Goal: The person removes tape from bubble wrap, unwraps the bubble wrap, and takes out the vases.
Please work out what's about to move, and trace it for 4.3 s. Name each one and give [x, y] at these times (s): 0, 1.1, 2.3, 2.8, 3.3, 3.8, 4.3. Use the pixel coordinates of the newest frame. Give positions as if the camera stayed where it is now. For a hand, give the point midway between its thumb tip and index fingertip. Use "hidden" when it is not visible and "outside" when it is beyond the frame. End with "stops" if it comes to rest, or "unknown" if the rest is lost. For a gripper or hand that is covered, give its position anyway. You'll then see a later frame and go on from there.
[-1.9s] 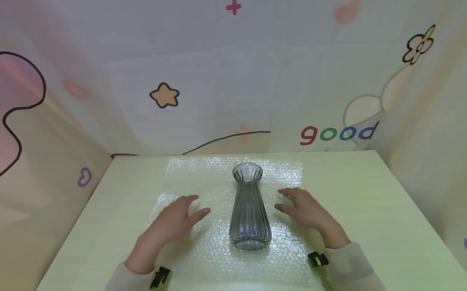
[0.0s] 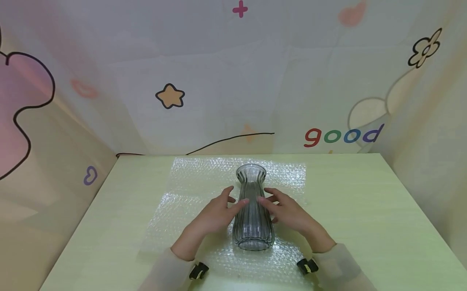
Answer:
gray ribbed glass vase: [253, 209] [253, 210] [255, 205] [256, 202] [256, 200] [256, 198] [257, 195]
left hand: [242, 189] [250, 188] [252, 184] stops
right hand: [261, 191] [258, 188] [261, 184] stops

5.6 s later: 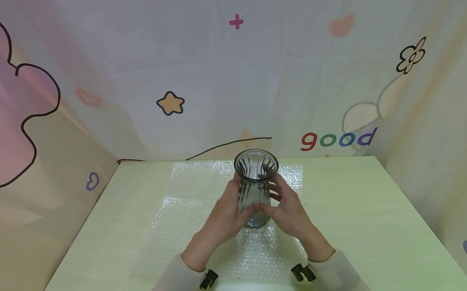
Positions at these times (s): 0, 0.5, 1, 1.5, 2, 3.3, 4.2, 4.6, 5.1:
gray ribbed glass vase: [255, 192] [257, 190] [261, 186] [277, 181] [288, 181] [313, 177] [326, 175] [332, 175] [333, 176]
left hand: [251, 186] [254, 183] [258, 178] [271, 175] [282, 175] [305, 169] [318, 166] [320, 167] [317, 170]
right hand: [259, 184] [260, 182] [264, 178] [278, 174] [289, 173] [313, 169] [326, 167] [330, 166] [331, 166]

